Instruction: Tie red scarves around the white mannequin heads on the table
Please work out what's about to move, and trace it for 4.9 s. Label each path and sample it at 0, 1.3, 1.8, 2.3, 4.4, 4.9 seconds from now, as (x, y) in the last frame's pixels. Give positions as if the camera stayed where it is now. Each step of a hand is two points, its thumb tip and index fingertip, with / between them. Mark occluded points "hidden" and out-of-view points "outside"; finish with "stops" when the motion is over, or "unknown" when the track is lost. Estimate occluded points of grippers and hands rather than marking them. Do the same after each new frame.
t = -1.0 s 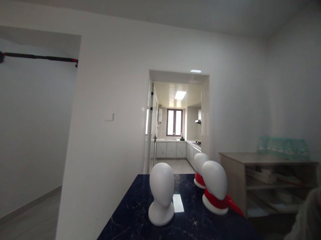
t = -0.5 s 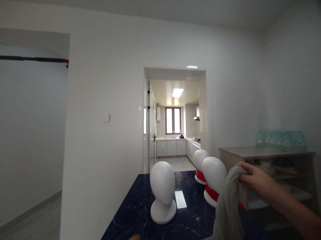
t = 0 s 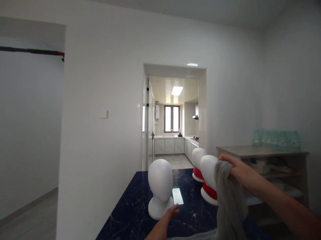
gray scarf: (230, 200) (239, 166) (233, 170) (229, 165) (229, 178) (272, 224)
left hand: outside/(180, 204) (184, 221)/(187, 220) (158, 212)/(156, 211) (158, 219)/(163, 211) (170, 217)/(173, 209) unknown

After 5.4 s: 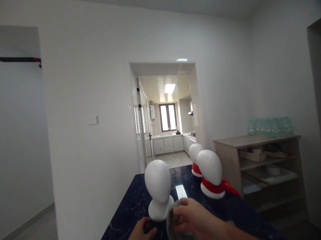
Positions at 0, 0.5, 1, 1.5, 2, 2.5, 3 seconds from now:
gray scarf: (175, 221) (190, 222) stops
white mannequin head: (159, 188) (159, 186) (145, 174) (134, 175) stops
white mannequin head: (211, 173) (211, 173) (211, 173) (211, 173) (211, 173) (211, 172) (195, 179)
deep red scarf: (217, 187) (217, 187) (217, 187) (217, 187) (217, 187) (216, 186) (200, 195)
left hand: (155, 230)/(153, 220) (167, 202)/(156, 190) (149, 185)/(141, 179) (137, 185)/(131, 180) (137, 184)/(133, 181) (134, 194)/(128, 191) unknown
right hand: (173, 214)/(172, 209) (192, 197)/(194, 203) (192, 204)/(193, 207) (188, 213)/(186, 213) (205, 185)/(204, 187) (223, 183)/(221, 178) (204, 190)/(201, 182)

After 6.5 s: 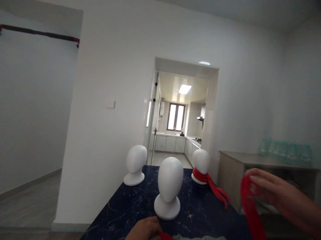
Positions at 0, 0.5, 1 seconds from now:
deep red scarf: (251, 210) (157, 229) (157, 228)
left hand: outside (146, 216)/(151, 210) (170, 209)/(167, 186)
right hand: (239, 177)/(234, 178) outside/(152, 236) (226, 203)/(225, 204)

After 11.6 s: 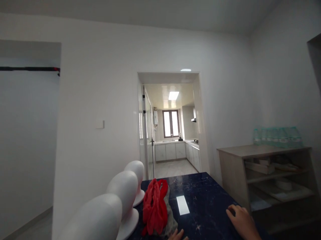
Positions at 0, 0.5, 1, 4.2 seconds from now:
white mannequin head: (94, 221) (94, 221) (94, 221) (182, 198)
right hand: (227, 209)/(227, 211) (228, 209)/(228, 209) (228, 207)/(228, 207) (196, 202)/(192, 202)

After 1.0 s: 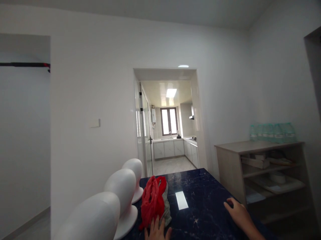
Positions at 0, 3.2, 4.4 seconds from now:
white mannequin head: (90, 220) (181, 194) (184, 199)
left hand: (168, 230)/(164, 219) (191, 219)/(183, 201) (184, 225)/(176, 204)
right hand: (226, 201)/(226, 202) (194, 198)/(190, 198) (194, 202)/(189, 200)

